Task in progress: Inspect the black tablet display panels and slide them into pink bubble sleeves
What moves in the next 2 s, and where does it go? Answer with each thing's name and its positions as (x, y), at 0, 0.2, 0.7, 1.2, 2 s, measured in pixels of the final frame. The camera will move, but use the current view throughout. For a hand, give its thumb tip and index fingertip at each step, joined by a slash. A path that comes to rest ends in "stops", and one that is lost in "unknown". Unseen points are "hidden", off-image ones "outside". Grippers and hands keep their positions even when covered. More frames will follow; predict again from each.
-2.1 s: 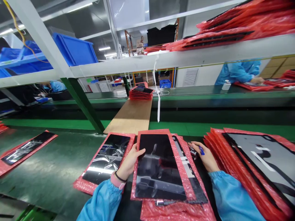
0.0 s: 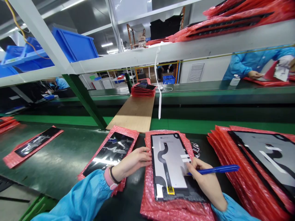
black tablet display panel: (173, 166) (173, 164) (173, 164) (161, 162) (147, 162)
pink bubble sleeve: (173, 172) (173, 172) (171, 171) (164, 169) (149, 168)
blue pen: (214, 170) (214, 170) (226, 173) (233, 174) (215, 183)
left hand: (151, 158)/(151, 150) (155, 153)/(156, 150) (165, 154)/(166, 143) (153, 145)/(153, 141) (139, 150)/(138, 146)
right hand: (185, 163)/(197, 174) (187, 159)/(193, 170) (197, 159)/(196, 162) (211, 153)/(201, 150) (195, 165)/(189, 161)

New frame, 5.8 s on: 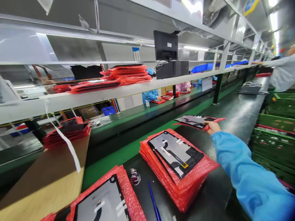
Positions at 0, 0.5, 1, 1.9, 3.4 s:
black tablet display panel: (196, 122) (175, 133) (157, 143) stops
pink bubble sleeve: (199, 124) (168, 136) (134, 149) stops
black tablet display panel: (101, 206) (101, 206) (101, 206) outside outside
blue pen: (154, 201) (154, 201) (154, 201) (155, 203) (138, 185)

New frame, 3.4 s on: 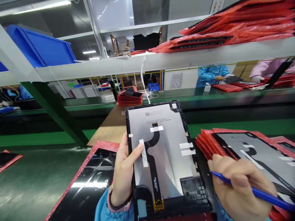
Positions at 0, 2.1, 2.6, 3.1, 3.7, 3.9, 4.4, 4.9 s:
black tablet display panel: (165, 160) hidden (219, 168) (155, 143) (160, 150) (161, 157) (155, 174) (163, 186)
blue pen: (256, 192) hidden hidden (220, 186) (249, 200) (253, 204) (255, 194) (224, 196)

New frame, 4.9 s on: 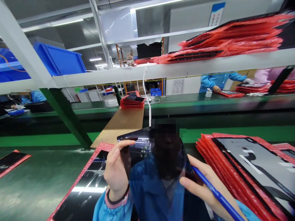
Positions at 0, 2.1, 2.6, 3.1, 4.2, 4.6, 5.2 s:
black tablet display panel: (159, 178) (184, 187) (183, 180) (180, 174) (178, 185) (173, 191) (167, 208)
pink bubble sleeve: (168, 201) (168, 201) (168, 201) (168, 201) (168, 201) (168, 201) (166, 214)
blue pen: (218, 194) hidden hidden (228, 159) (223, 150) (189, 152) (193, 162)
left hand: (115, 149)/(130, 143) (158, 186)/(156, 189) (165, 191)/(129, 151) (157, 181)/(156, 147) (148, 143)/(151, 131) (129, 155)/(125, 146) (144, 185)/(138, 190)

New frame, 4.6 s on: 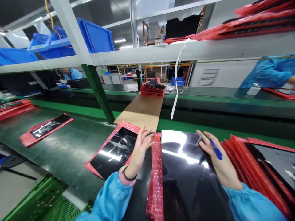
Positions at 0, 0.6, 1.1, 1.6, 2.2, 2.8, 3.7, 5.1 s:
black tablet display panel: (193, 178) (186, 195) (156, 173) (114, 155) (124, 151) (127, 149) stops
pink bubble sleeve: (173, 178) (186, 191) (157, 180) (114, 161) (125, 157) (122, 153) stops
black tablet display panel: (178, 141) (178, 141) (178, 141) (178, 141) (178, 141) (178, 141) (180, 180) hidden
pink bubble sleeve: hidden (182, 181) (182, 181) (182, 181) (182, 181) (182, 181) (198, 195) hidden
blue pen: (216, 149) (214, 160) (212, 155) (223, 165) (230, 190) (221, 191) (281, 210) hidden
left hand: (151, 136)/(146, 128) (160, 164)/(153, 166) (141, 152)/(141, 144) (110, 142)/(114, 134) (127, 134)/(128, 126) (162, 161)/(161, 155) (168, 162)/(169, 149) unknown
right hand: (201, 140)/(204, 133) (208, 150)/(210, 146) (208, 147)/(207, 144) (212, 149)/(216, 153) (194, 174)/(203, 190) (192, 181)/(205, 192) (243, 170)/(225, 163) unknown

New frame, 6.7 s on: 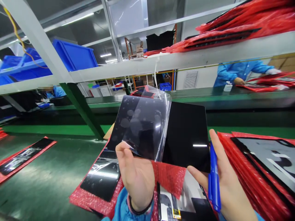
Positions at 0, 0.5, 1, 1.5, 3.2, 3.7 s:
black tablet display panel: (159, 132) (160, 133) (156, 148) (167, 158) (189, 172) (205, 175)
blue pen: (214, 177) (240, 191) (275, 208) (268, 198) outside (285, 179)
left hand: (125, 148)/(127, 146) (120, 137)/(120, 136) unknown
right hand: (188, 162)/(212, 131) (198, 171)/(201, 142) (215, 167)/(215, 183) (206, 163)/(198, 160) (215, 181)/(229, 179) (239, 155)/(272, 168)

